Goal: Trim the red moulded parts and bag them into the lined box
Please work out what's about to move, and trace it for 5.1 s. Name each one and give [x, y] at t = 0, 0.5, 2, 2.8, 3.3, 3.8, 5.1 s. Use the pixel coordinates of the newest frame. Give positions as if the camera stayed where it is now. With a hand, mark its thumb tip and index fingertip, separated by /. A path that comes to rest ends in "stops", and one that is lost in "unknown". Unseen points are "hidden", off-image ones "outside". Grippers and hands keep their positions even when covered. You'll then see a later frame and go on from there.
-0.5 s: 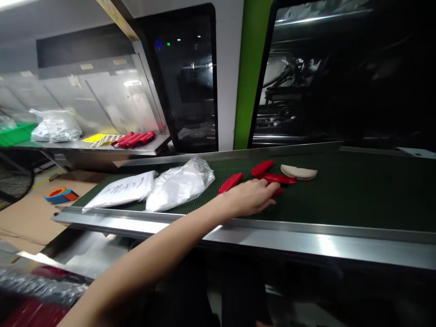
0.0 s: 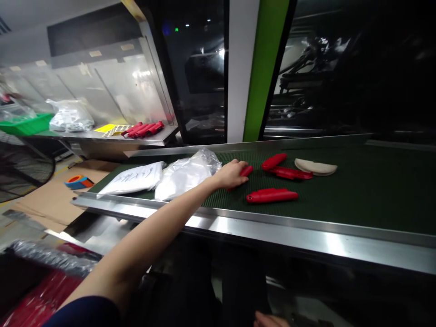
red moulded plastic handle: [244, 172] [208, 295] outside [173, 290] [180, 325] outside outside
slim metal trimming knife: hidden hidden [191, 301] [202, 293] [210, 287] [198, 287] [196, 298]
left hand: [249, 176]/[248, 162] [215, 281]/[222, 262] [171, 294]/[192, 288] [168, 258]/[180, 248] [177, 287]/[193, 285] [186, 314]/[186, 298] outside/[186, 323]

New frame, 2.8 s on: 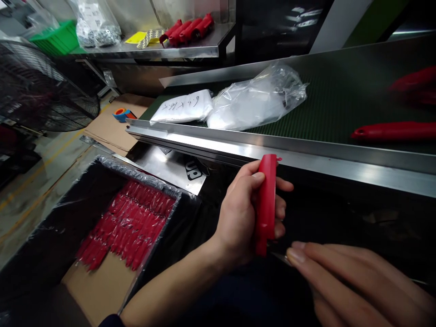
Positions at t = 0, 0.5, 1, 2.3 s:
red moulded plastic handle: [266, 203] [289, 231] [278, 232] [287, 256]
slim metal trimming knife: [320, 212] [346, 208] [309, 205] [311, 214]
left hand: [264, 173]/[276, 166] [286, 201]/[294, 203] [308, 226]/[286, 212] [310, 252]/[303, 232]

